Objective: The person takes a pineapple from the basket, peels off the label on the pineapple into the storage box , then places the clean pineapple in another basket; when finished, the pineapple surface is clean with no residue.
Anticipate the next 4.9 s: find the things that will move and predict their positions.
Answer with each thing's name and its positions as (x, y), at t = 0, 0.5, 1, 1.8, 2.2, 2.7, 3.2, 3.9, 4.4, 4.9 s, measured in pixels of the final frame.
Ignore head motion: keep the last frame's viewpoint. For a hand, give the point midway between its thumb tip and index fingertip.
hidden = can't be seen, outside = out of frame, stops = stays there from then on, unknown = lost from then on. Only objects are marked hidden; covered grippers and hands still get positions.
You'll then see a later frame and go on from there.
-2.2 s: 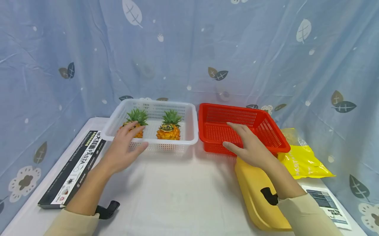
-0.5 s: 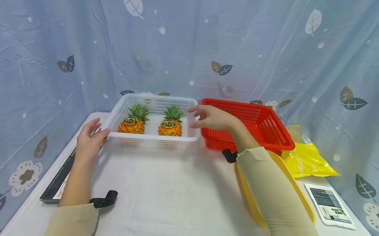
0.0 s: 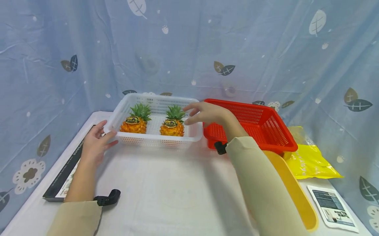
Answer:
right hand: (184, 117) (180, 114) (176, 115) (171, 122) (173, 124) (171, 126) (171, 126) (174, 127) (174, 125) (176, 123)

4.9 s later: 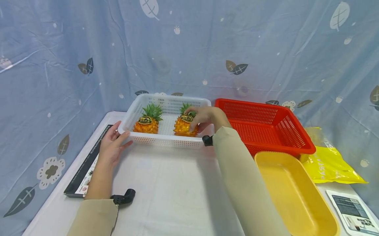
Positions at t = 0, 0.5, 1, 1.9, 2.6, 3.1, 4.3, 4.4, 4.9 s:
small orange pineapple with green crown: (186, 123) (187, 120) (191, 118) (200, 117) (204, 125) (213, 136) (223, 167) (223, 170) (215, 183)
round black and gold sticker label: (187, 119) (190, 113) (195, 112) (206, 111) (210, 119) (221, 132) (230, 165) (230, 168) (221, 181)
right hand: (187, 123) (189, 118) (194, 116) (205, 115) (210, 124) (220, 137) (232, 170) (231, 172) (222, 186)

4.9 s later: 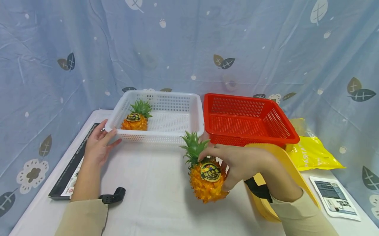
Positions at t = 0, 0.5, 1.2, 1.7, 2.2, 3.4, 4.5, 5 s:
small orange pineapple with green crown: (205, 176) (198, 185) (197, 179) (196, 177) (196, 177) (196, 175) (197, 173) (197, 166)
round black and gold sticker label: (210, 172) (201, 182) (201, 174) (202, 172) (202, 173) (201, 170) (201, 168) (199, 160)
left hand: (112, 124) (112, 124) (112, 124) (112, 124) (111, 123) (190, 162) (191, 171) (191, 163)
right hand: (212, 178) (204, 188) (204, 179) (201, 178) (199, 178) (201, 171) (204, 173) (204, 162)

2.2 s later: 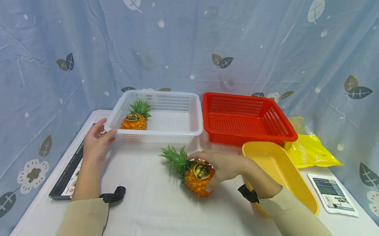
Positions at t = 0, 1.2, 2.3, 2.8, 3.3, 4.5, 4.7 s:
small orange pineapple with green crown: (195, 175) (196, 174) (197, 171) (196, 164) stops
round black and gold sticker label: (201, 171) (201, 169) (200, 167) (199, 158) stops
left hand: (111, 123) (189, 161) (190, 169) (190, 162) stops
right hand: (198, 176) (201, 170) (203, 171) (203, 161) (201, 154) stops

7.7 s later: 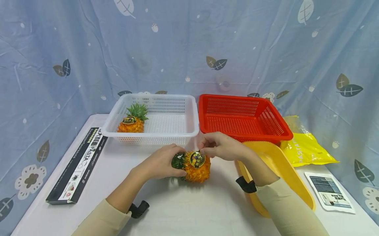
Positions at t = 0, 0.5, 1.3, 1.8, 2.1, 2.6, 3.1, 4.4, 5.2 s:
round black and gold sticker label: (198, 159) (202, 158) (219, 156) (229, 161) (235, 161) (248, 160) (256, 161) (250, 166) (249, 166)
right hand: (202, 154) (208, 152) (226, 151) (236, 155) (243, 156) (254, 154) (261, 156) (251, 161) (248, 161)

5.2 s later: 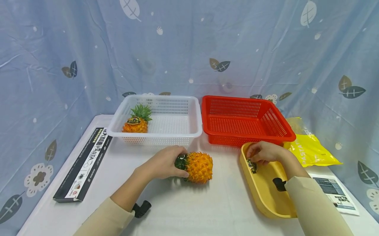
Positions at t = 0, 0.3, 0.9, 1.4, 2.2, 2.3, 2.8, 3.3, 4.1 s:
right hand: (251, 162) (251, 162) (251, 159) (251, 158) (231, 148) (225, 148) (203, 156) (196, 163) (199, 164)

